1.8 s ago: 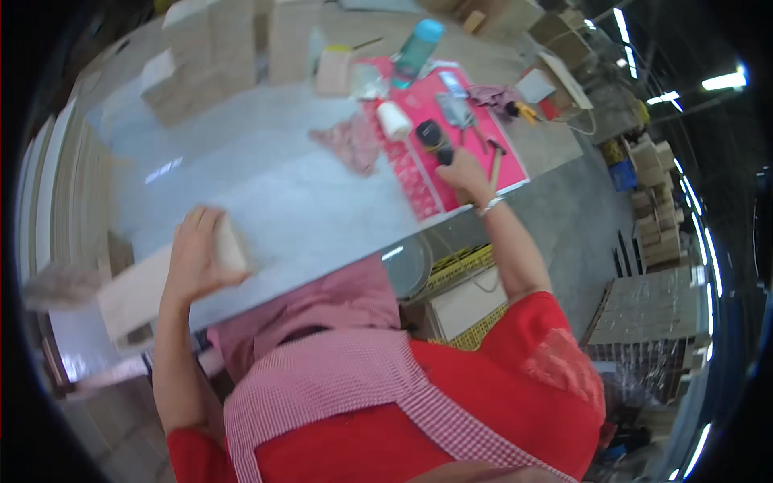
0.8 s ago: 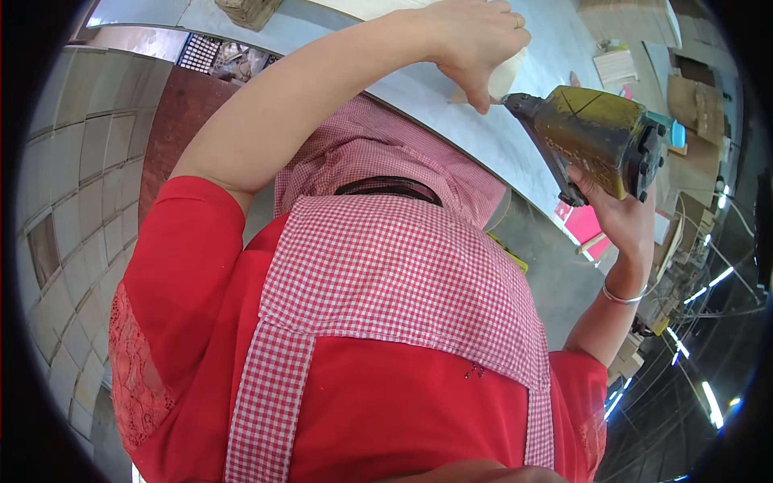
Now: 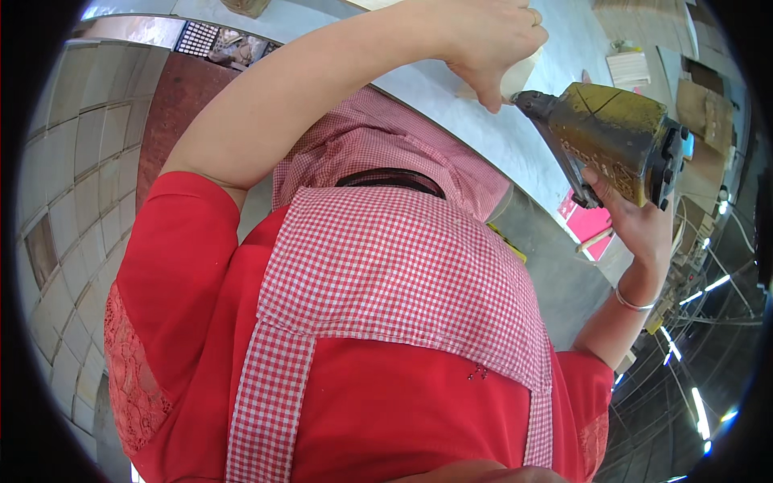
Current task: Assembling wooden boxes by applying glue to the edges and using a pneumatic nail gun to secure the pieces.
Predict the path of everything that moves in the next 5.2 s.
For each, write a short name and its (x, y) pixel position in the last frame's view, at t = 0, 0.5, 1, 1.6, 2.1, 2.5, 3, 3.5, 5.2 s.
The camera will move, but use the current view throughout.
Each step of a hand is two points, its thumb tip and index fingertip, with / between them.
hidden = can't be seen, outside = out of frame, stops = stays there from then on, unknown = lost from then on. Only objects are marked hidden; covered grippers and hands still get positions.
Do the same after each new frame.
pneumatic nail gun: (604, 142) (628, 100) (627, 88) (633, 183) (596, 192) (604, 206) stops
long wooden board: (380, 4) outside (387, 2) (393, 12) outside (443, 42) (430, 45) (433, 29) (471, 31)
small wooden end piece: hidden hidden hidden hidden hidden (624, 75) (637, 101) (555, 146) (547, 122)
left hand: (490, 91)/(515, 40) (492, 96)/(519, 42) (491, 96)/(514, 43) (484, 33)/outside outside (364, 14)/(366, 4) (393, 122)/(393, 110) (521, 99)/(541, 77) (524, 135)/(569, 92)
right hand: (590, 177)/(607, 147) (608, 132)/(620, 113) (608, 122)/(616, 104) (615, 192)/(632, 182) (577, 197)/(596, 197) (606, 66)/(631, 95) (615, 81)/(636, 110) (543, 146)/(562, 156) unknown

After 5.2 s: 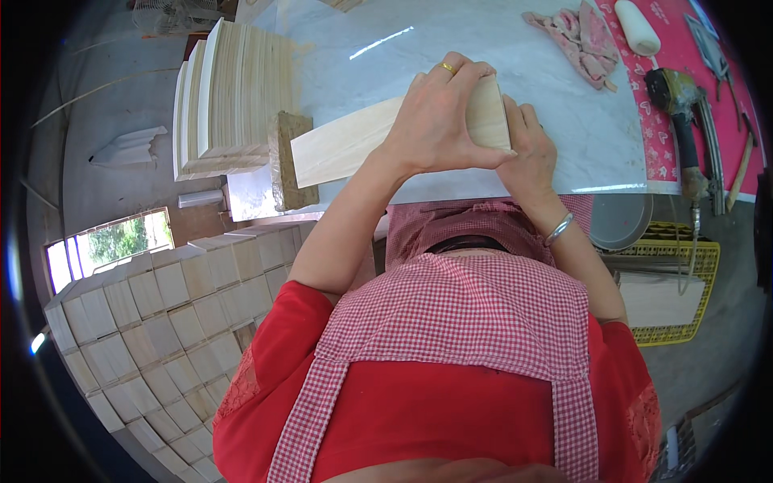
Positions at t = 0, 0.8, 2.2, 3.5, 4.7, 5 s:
pneumatic nail gun: (686, 123) (686, 123) (686, 123) (687, 113) (640, 94) (628, 88)
long wooden board: (386, 130) (384, 136) (382, 131) (388, 131) (403, 117) (408, 120)
small wooden end piece: (505, 118) (501, 116) (501, 117) hidden (509, 143) (507, 143)
left hand: (500, 151)/(488, 73) (495, 157)/(483, 76) (492, 154)/(482, 75) (507, 137)/(491, 72) stops

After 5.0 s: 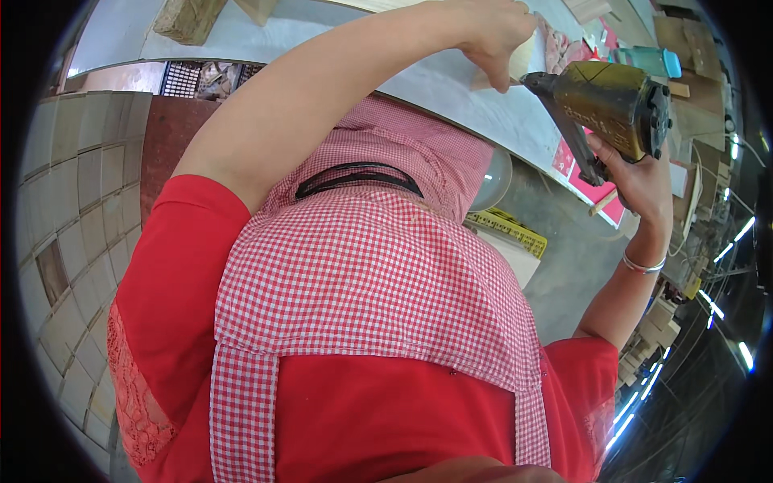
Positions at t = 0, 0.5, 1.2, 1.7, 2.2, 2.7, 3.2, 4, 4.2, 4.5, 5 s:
pneumatic nail gun: (604, 112) (607, 96) outside outside (649, 115) (613, 125) (563, 131) stops
long wooden board: (386, 4) (380, 7) outside (375, 1) (398, 25) (400, 42) (382, 50) (377, 36) (372, 40) (363, 38) (384, 35)
small wooden end piece: (257, 10) (261, 6) (257, 5) (258, 1) (269, 1) (277, 1) (263, 9) outside (296, 2) (292, 1) (294, 10)
small wooden end piece: (481, 80) (482, 81) (480, 85) (478, 85) (502, 78) (523, 73) (515, 76) (532, 78) stops
white glue bottle with red nozzle: (599, 80) (599, 80) (599, 80) (599, 80) (599, 80) (599, 80) (591, 71) (411, 2) outside outside outside
left hand: (497, 76)/(510, 32) (502, 82)/(516, 33) (500, 85)/(504, 28) (506, 97)/(508, 33) (454, 18)/outside (426, 87)/(441, 64) (423, 83)/(436, 39) (420, 50)/(432, 37) (431, 47)/(442, 34) (428, 37)/(436, 24) (419, 55)/(438, 47)
right hand: (594, 137)/(603, 111) (591, 138)/(602, 111) (603, 87)/(607, 70) (601, 79)/(607, 68) (621, 148)/(627, 149) (583, 151)/(596, 147) (572, 69)/(594, 73) (472, 4)/outside (402, 7)/outside (384, 5)/outside outside

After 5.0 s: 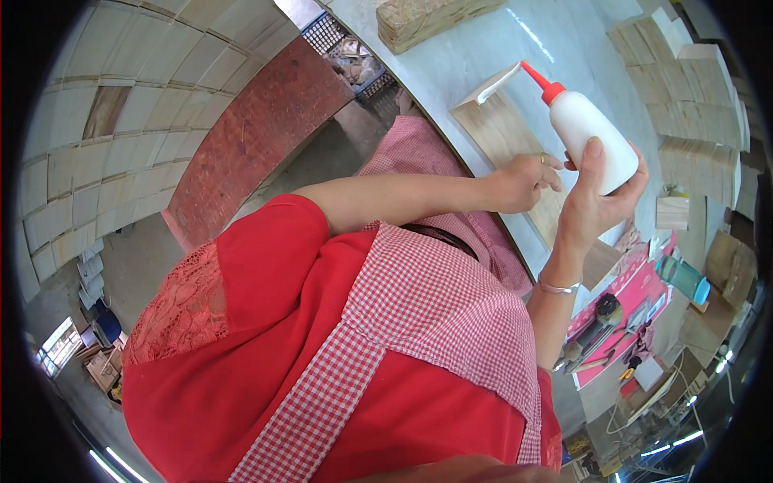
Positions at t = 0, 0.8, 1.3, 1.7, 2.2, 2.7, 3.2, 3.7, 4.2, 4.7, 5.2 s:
long wooden board: (525, 157) (528, 151) hidden hidden hidden (542, 158) stops
small wooden end piece: (486, 92) (503, 53) hidden hidden hidden (524, 54) stops
small wooden end piece: (600, 262) (592, 240) hidden hidden hidden (606, 248) stops
white glue bottle with red nozzle: (591, 139) (610, 330) (619, 315) (635, 295) (613, 318) (634, 278) stops
left hand: (537, 189)/(553, 192) (524, 184)/(558, 151) unknown
right hand: (595, 138)/(622, 140) (622, 346)/(628, 333) (629, 320)/(638, 318) (646, 303)/(647, 301) (628, 325)/(633, 316) (636, 276)/(636, 291) (613, 194)/(628, 187) (588, 148)/(581, 157) (578, 150)/(573, 162) (582, 156)/(576, 170) (609, 232)/(593, 214)

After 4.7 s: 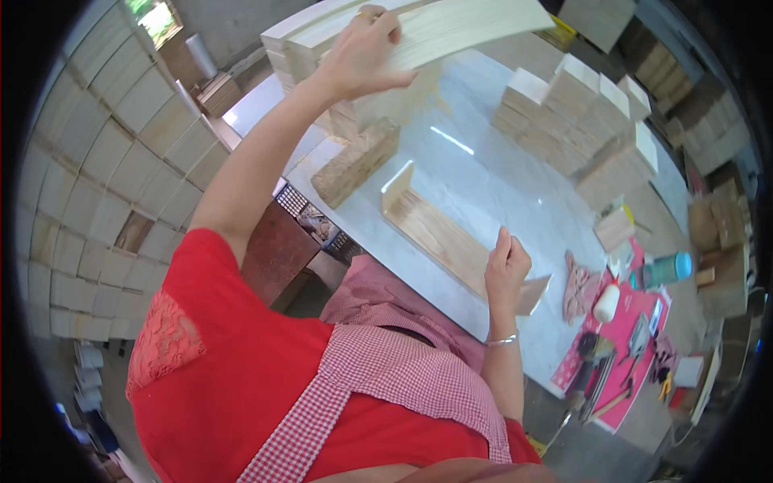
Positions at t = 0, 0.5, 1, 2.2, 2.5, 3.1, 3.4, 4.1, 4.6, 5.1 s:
small wooden end piece: (531, 295) (531, 295) (531, 295) (512, 284) (509, 289) (509, 289) (512, 288) (519, 289) (522, 286) (517, 291)
long wooden board: (441, 30) (439, 234) (459, 244) (491, 252) stops
left hand: (404, 75)/(388, 40) (343, 235)/(350, 203) (479, 311)/(531, 259) (493, 302)/(535, 260) (493, 303)/(534, 264) (491, 304)/(530, 264) stops
right hand: (494, 236)/(495, 250) (527, 281)/(509, 274) (514, 300)/(500, 294) (489, 309)/(527, 270) (486, 310)/(524, 271) (485, 309)/(523, 271) (484, 311)/(527, 270) (477, 339)/(515, 303) (489, 337)/(516, 306) (574, 293)/(580, 290)

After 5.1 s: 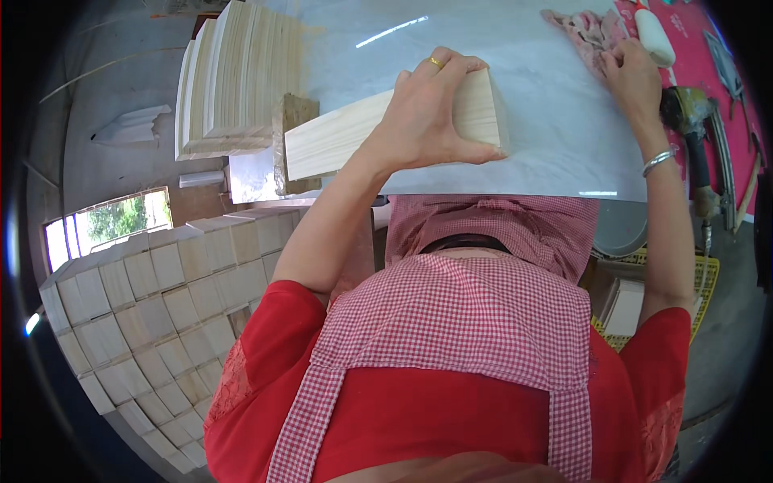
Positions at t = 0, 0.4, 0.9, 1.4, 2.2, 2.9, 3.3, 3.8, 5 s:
pneumatic nail gun: (697, 138) (697, 138) (697, 138) (697, 138) (697, 138) (701, 117) (659, 122) (578, 134) (537, 47)
long wooden board: hidden hidden hidden hidden hidden (401, 158) (377, 157) (378, 156) (390, 154)
small wooden end piece: (504, 112) (496, 110) (499, 110) (498, 113) (506, 129) (511, 142) (507, 136) (502, 142) (507, 145)
long wooden board: (380, 130) (379, 129) (379, 129) (378, 128) (382, 129) (391, 110) stops
left hand: (490, 151)/(479, 67) (486, 152)/(477, 70) (481, 148)/(476, 68) (482, 151)/(477, 69) (494, 147)/(485, 69) (516, 137)/(500, 64) (513, 128)/(482, 70) (510, 134)/(494, 73) (521, 135)/(486, 74)
right hand: (604, 52)/(608, 43) (502, 124)/(494, 80) (517, 192)/(507, 146) (501, 159)/(500, 133) (602, 63)/(611, 62) (702, 135)/(716, 120) (674, 150)/(680, 123) (620, 167)/(620, 104) (583, 70)/(582, 32)

